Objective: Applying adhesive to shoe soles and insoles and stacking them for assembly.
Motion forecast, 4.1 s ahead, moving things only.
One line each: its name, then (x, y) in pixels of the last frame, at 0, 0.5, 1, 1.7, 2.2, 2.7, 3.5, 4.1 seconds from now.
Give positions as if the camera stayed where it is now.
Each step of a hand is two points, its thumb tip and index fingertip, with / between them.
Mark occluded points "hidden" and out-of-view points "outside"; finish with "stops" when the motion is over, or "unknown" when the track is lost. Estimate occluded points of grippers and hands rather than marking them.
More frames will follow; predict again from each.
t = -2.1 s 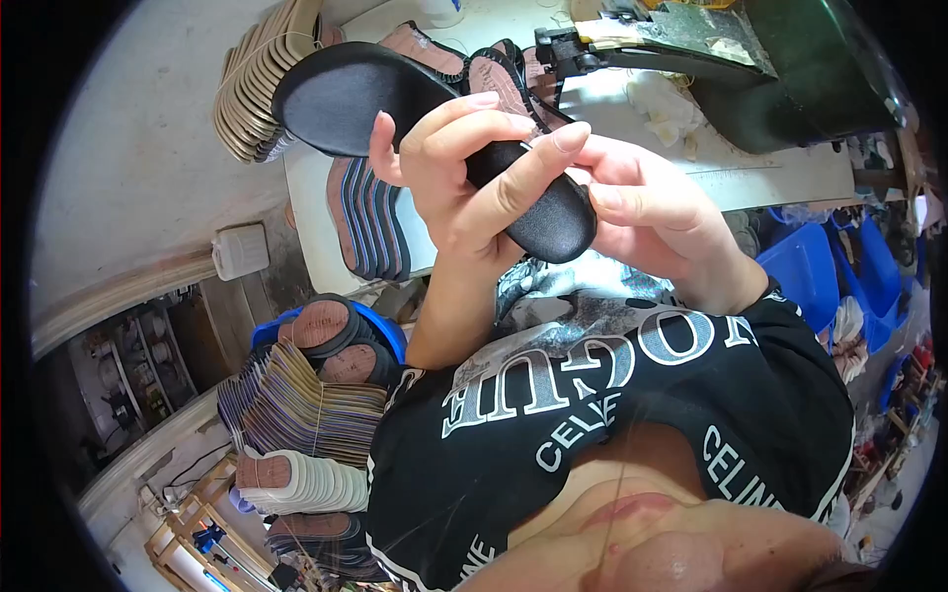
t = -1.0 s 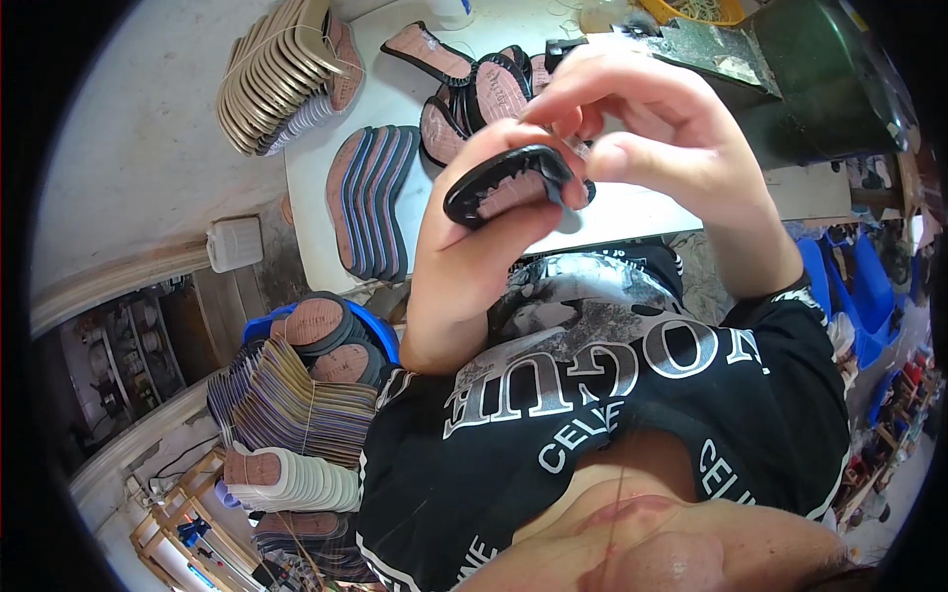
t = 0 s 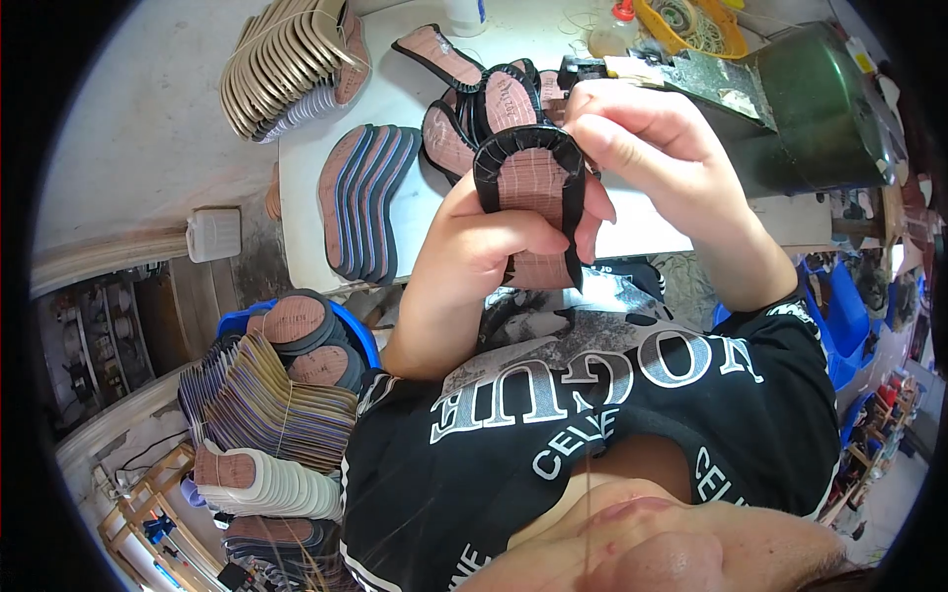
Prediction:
black-wrapped insole with pink underside: (533, 207) (523, 195) (520, 196) (524, 173) (382, 224) (383, 219) (460, 214) (465, 214)
white glue bottle with blue cap: (465, 13) (465, 13) (465, 13) (465, 13) outside outside (407, 53) (409, 52)
left hand: (549, 245)/(590, 200) (544, 229)/(579, 188) (539, 233)/(583, 188) (543, 211)/(553, 147) (376, 205)/(364, 163) (388, 212)/(355, 154) (452, 190)/(439, 152) (460, 200)/(443, 143)
right hand: (576, 141)/(586, 173) (572, 177)/(565, 155) (555, 178)/(551, 146) (575, 149)/(578, 135) (460, 17)/(487, 0) (445, 2)/outside (463, 72)/(368, 71) (466, 73)/(368, 68)

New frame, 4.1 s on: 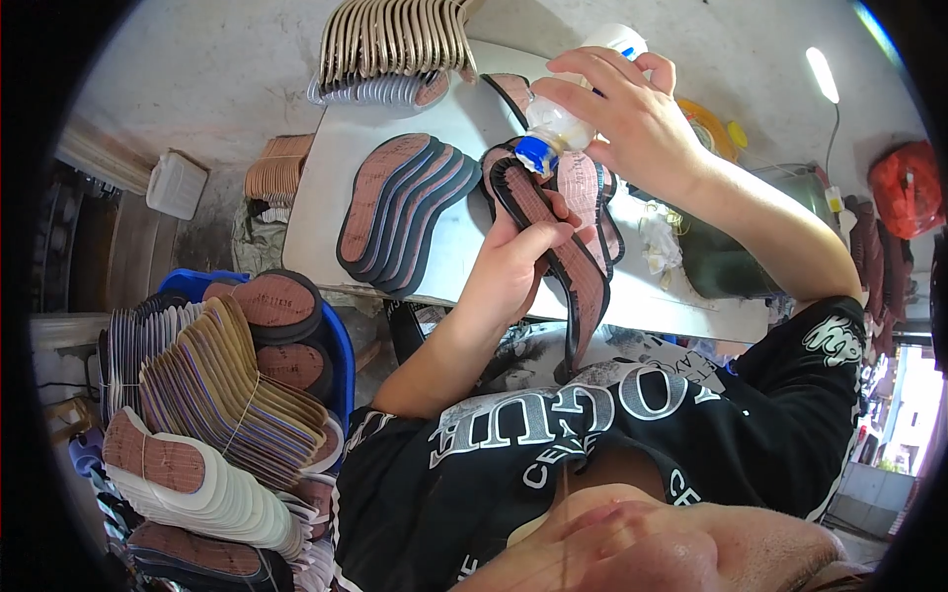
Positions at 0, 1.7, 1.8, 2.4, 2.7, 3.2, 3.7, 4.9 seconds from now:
black-wrapped insole with pink underside: (554, 247) (534, 240) (530, 239) (515, 220) (532, 230) (585, 261) (619, 269) (617, 239)
white glue bottle with blue cap: (575, 101) (584, 68) (581, 69) (582, 83) stops
left hand: (560, 234)/(555, 183) (531, 212)/(531, 168) (528, 212)/(528, 168) (518, 201)/(508, 156) (543, 218)/(533, 171) (590, 261)/(588, 202) (623, 294)/(626, 229) (630, 268)/(670, 228)
right hand: (591, 138)/(542, 92) (579, 74)/(599, 53) (580, 75)/(601, 54) (569, 134)/(529, 77) (569, 216)/(524, 130) (608, 262)/(599, 169) (663, 306)/(658, 236) (705, 239)/(681, 238)

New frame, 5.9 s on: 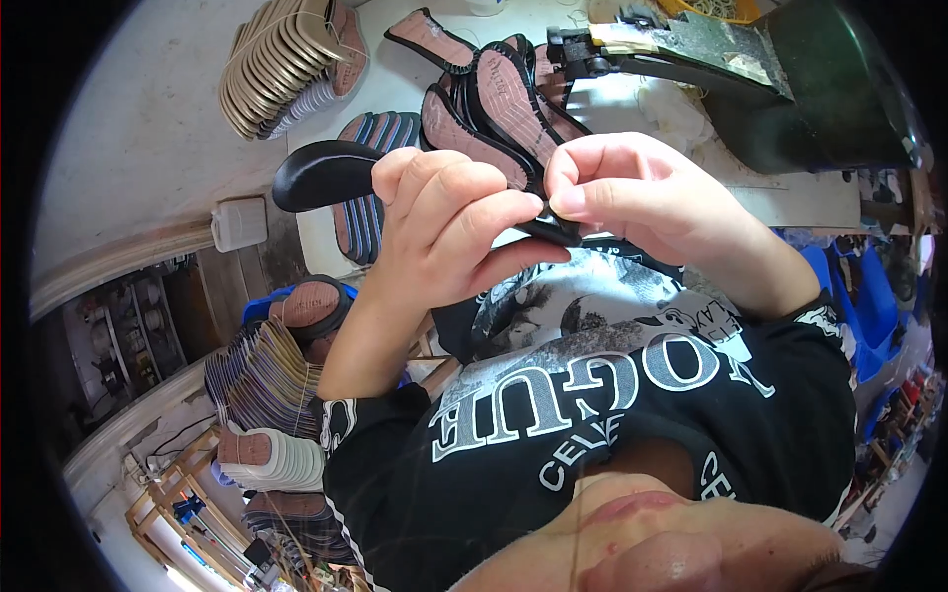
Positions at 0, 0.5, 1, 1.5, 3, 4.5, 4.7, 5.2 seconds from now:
black-wrapped insole with pink underside: (430, 189) (436, 200) (463, 214) (458, 207) (509, 245) (503, 217) (505, 225) (493, 191)
left hand: (548, 253)/(531, 201) (563, 265)/(535, 182) (560, 270)/(556, 217) (565, 266)/(534, 204) (525, 339)/(540, 193) (414, 143)/(543, 191) (422, 154)/(548, 203) (468, 147)/(525, 127)
right hand: (564, 200)/(569, 210) (562, 192)/(562, 200) (566, 211)/(558, 222) (575, 198)/(552, 212) (558, 217)/(533, 176) (541, 220)/(527, 166) (545, 219)/(528, 169) (542, 155)/(538, 122)

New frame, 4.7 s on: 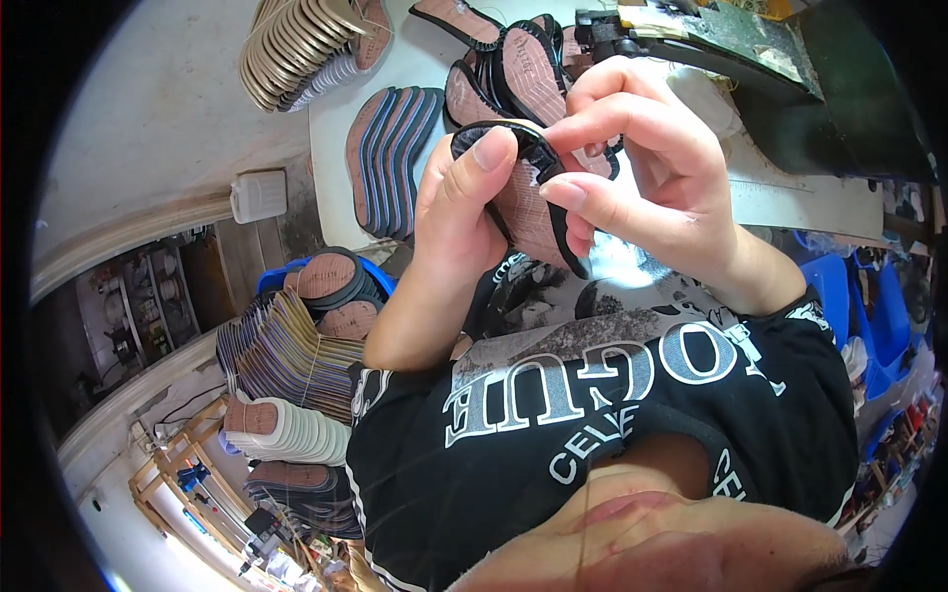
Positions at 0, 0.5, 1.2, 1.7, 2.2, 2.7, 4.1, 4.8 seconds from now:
black-wrapped insole with pink underside: (523, 200) (512, 164) (503, 148) (503, 184) (505, 188) (504, 189) (509, 190) (536, 73)
left hand: (441, 123)/(568, 181) (487, 117)/(548, 102) (488, 124)/(533, 116) (411, 126)/(539, 122) (424, 124)/(559, 165) (428, 137)/(541, 140) (465, 159)/(537, 148) (571, 42)/(545, 59)
right hand: (564, 197)/(549, 144) (564, 132)/(562, 96) (558, 117)/(548, 92) (549, 88)/(541, 88) (540, 125)/(540, 110) (543, 144)/(534, 136) (546, 160)/(547, 141) (580, 66)/(545, 101)

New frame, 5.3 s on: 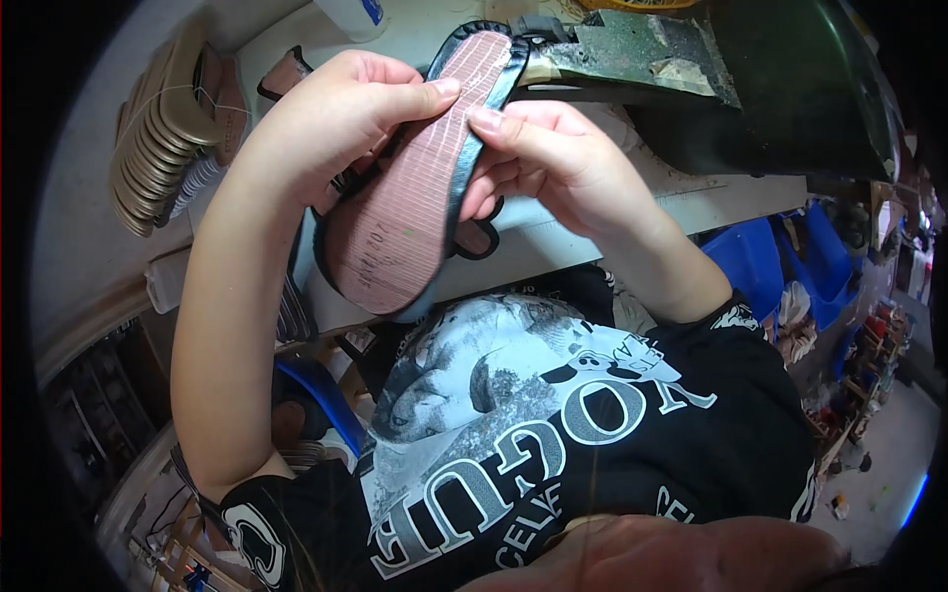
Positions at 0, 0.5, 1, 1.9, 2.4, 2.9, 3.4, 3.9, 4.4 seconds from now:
black-wrapped insole with pink underside: (422, 170) (513, 136) (486, 80) (484, 101) (438, 118) (470, 162) (480, 151) (494, 113) (374, 201)
left hand: (471, 84)/(440, 126) (493, 45)/(463, 103) outside/(412, 19) (491, 78)/(477, 47) (471, 96)/(428, 91) (495, 87)/(441, 134) (467, 93)/(422, 151) (463, 45)/(415, 106) (320, 116)/(377, 114)
right hand: (488, 110)/(455, 167) (547, 242)/(521, 226) (523, 116)/(496, 115) (536, 141)/(483, 142) (556, 104)/(498, 121) (485, 165)/(464, 147) (500, 154)/(475, 154) (549, 153)/(521, 171) (440, 352)/(424, 313)

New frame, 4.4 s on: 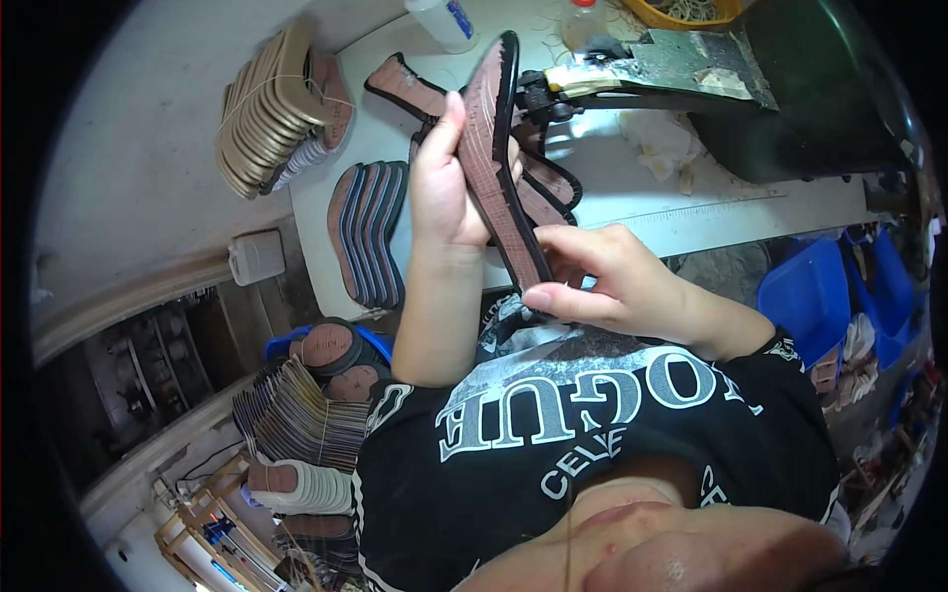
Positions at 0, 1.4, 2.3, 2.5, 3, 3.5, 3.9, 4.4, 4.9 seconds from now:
black-wrapped insole with pink underside: (493, 166) (525, 192) (360, 149) (376, 125) (374, 136) (398, 151) (433, 119) (414, 161) (439, 167)
left hand: (448, 98)/(497, 100) (491, 182)/(490, 163) (481, 199)/(505, 183) (466, 193)/(497, 176) (452, 206)/(468, 170) (483, 210)/(482, 192) (527, 213)/(456, 149) (521, 202)/(507, 147) (531, 219)/(499, 154)
right hand: (537, 297)/(525, 266) (599, 173)/(597, 166) (596, 172)/(544, 93) (583, 234)/(534, 129) (526, 164)/(488, 161) (538, 171)/(521, 202) (525, 185)/(515, 209) (523, 188)/(530, 193) (539, 174)/(527, 149)

